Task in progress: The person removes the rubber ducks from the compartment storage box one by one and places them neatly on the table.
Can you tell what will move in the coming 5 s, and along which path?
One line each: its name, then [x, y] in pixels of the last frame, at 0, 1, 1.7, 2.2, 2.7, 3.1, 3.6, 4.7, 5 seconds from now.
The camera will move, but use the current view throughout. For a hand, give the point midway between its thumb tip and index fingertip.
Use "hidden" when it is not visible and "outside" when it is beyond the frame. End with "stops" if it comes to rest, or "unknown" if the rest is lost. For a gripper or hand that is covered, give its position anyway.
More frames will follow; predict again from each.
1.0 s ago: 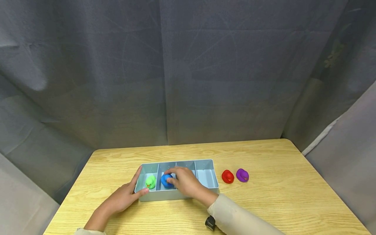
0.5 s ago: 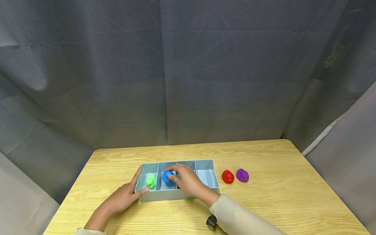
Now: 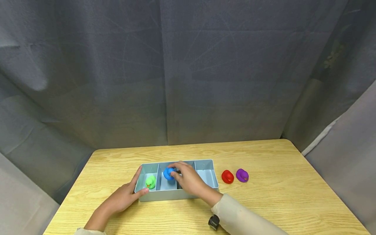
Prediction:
blue rubber duck: [169, 174] [179, 167] [186, 168] [194, 167] [202, 168] [208, 168] [217, 169] [239, 168] [244, 168]
right hand: [175, 169] [184, 163] [189, 164] [198, 164] [206, 164] [213, 164] [222, 164] [242, 164] [248, 164]

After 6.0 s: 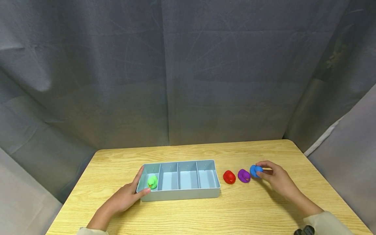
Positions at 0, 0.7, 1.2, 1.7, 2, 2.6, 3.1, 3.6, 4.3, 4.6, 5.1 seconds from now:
right hand: [259, 167] [260, 171] [261, 166] [251, 160] [239, 158] [218, 159] [197, 163] [176, 169] [157, 175] [155, 177] [156, 180]

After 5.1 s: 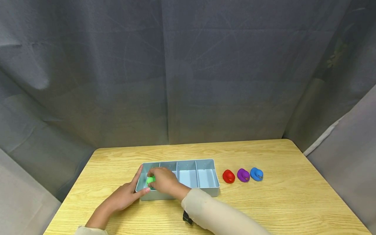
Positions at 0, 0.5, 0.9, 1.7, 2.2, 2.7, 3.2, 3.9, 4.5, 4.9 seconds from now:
green rubber duck: [151, 181] [150, 181] [150, 178] [157, 168] [170, 166] [182, 165] [195, 164] [213, 164] [230, 165] [241, 166]
right hand: [155, 180] [155, 178] [155, 174] [163, 164] [174, 164] [186, 162] [199, 162] [216, 161] [232, 161] [242, 162]

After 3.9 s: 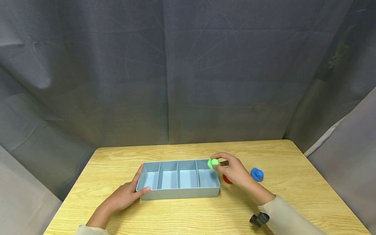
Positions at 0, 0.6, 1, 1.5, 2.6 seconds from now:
green rubber duck: [213, 164] [230, 165] [241, 166] [256, 168] [270, 173]
right hand: [217, 161] [232, 162] [243, 162] [257, 163] [272, 170]

